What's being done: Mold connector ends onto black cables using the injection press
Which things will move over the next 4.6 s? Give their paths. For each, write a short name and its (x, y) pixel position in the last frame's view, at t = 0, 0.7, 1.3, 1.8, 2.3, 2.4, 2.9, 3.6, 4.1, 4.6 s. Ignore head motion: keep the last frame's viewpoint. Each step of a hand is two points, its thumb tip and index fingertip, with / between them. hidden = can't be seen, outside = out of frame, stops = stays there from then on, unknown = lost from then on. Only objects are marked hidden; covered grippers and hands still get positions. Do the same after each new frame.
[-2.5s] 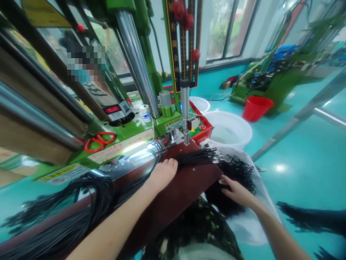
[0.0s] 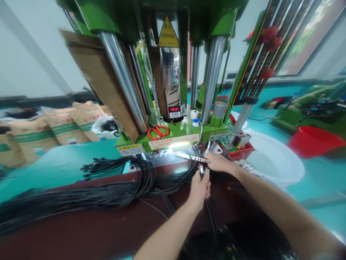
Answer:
bunch of black cables with bare metal plugs: (209, 206) (216, 223) (217, 224) (216, 226) (211, 227) (212, 227) (211, 226) (211, 223) (212, 222) (211, 218)
metal connector jig bar: (192, 157) (220, 172) (217, 170) (218, 172) (218, 172) (218, 172) (217, 174) (216, 176) stops
left hand: (211, 170)/(206, 176) (230, 188)/(223, 189) (220, 180)/(217, 186) (224, 184)/(217, 187) (209, 173)/(207, 178) (213, 175)/(210, 181) (219, 180)/(215, 189) (213, 174)/(211, 183) (211, 174)/(210, 184) (207, 172)/(204, 179)
right hand: (210, 163)/(207, 162) (231, 178)/(222, 179) (227, 180)/(222, 176) (227, 180)/(222, 175) (227, 181)/(223, 175) (227, 181)/(223, 176) (226, 185)/(219, 177) (226, 185)/(220, 179) (224, 186)/(218, 179) (227, 185)/(220, 177)

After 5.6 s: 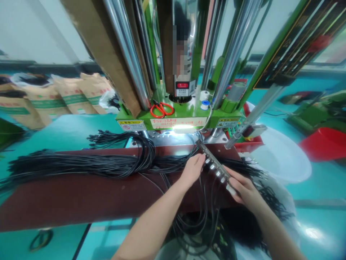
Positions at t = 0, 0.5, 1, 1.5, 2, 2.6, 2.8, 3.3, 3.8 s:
bunch of black cables with bare metal plugs: (207, 201) (206, 200) (213, 199) (206, 183) (204, 177) (200, 170) (201, 173) (203, 176) (202, 177)
metal connector jig bar: (217, 167) (216, 168) (228, 169) (189, 147) stops
left hand: (204, 154)/(203, 165) (203, 154)/(201, 166) (214, 167)/(208, 162) (196, 193)/(196, 184) (180, 156)/(180, 157) (176, 144)/(178, 146) stops
right hand: (229, 177)/(222, 167) (227, 180)/(220, 168) (241, 178)/(234, 172) (208, 149)/(202, 149) (206, 142)/(202, 141) (209, 140)/(204, 138) (209, 141)/(205, 138) (209, 142)/(205, 141) (209, 142)/(204, 142)

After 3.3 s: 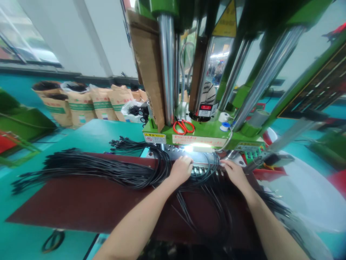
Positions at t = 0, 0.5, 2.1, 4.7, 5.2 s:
bunch of black cables with bare metal plugs: (217, 202) (217, 204) (217, 205) (214, 187) (214, 187)
bunch of black cables with molded ends: (212, 168) (212, 168) (212, 168) (211, 163) (210, 158)
metal connector jig bar: (205, 166) (205, 166) (205, 166) (214, 166) (214, 166)
left hand: (192, 164)/(193, 165) (192, 163)/(192, 165) (193, 164)/(192, 165) (202, 148)/(204, 148) (205, 146)/(207, 143)
right hand: (225, 164)/(219, 162) (225, 164)/(219, 163) (225, 165)/(219, 164) (217, 140)/(215, 139) unknown

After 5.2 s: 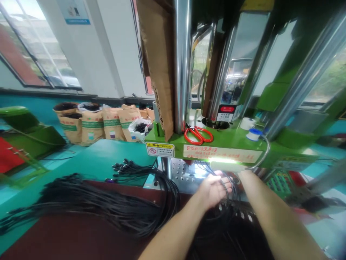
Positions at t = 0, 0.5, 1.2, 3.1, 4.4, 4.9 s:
bunch of black cables with bare metal plugs: (238, 235) hidden hidden (235, 244) (226, 206) (227, 203)
bunch of black cables with molded ends: (227, 194) (238, 208) (235, 250) (161, 183) hidden hidden
metal connector jig bar: (238, 207) (238, 207) (238, 207) (224, 199) hidden hidden
metal connector jig bar: hidden (215, 168) (221, 186) (219, 188) hidden hidden
left hand: (221, 179)/(222, 173) (237, 192)/(243, 195) (253, 259)/outside (143, 162)/(139, 175) (224, 176)/(224, 180) unknown

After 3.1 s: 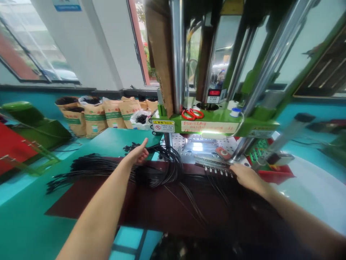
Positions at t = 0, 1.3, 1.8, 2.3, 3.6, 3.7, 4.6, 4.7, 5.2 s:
bunch of black cables with bare metal plugs: (219, 189) (213, 166) (215, 166) (217, 166) (212, 164) (213, 164) (211, 162) (210, 162) (213, 164)
left hand: (149, 140)/(147, 149) (214, 148)/(214, 151) unknown

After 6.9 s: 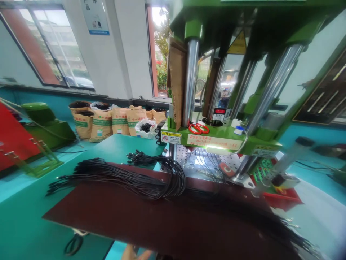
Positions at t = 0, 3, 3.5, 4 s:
right hand: (268, 247)/(261, 238) (198, 156)/(197, 156) (199, 157)/(196, 156) (202, 169)/(199, 162)

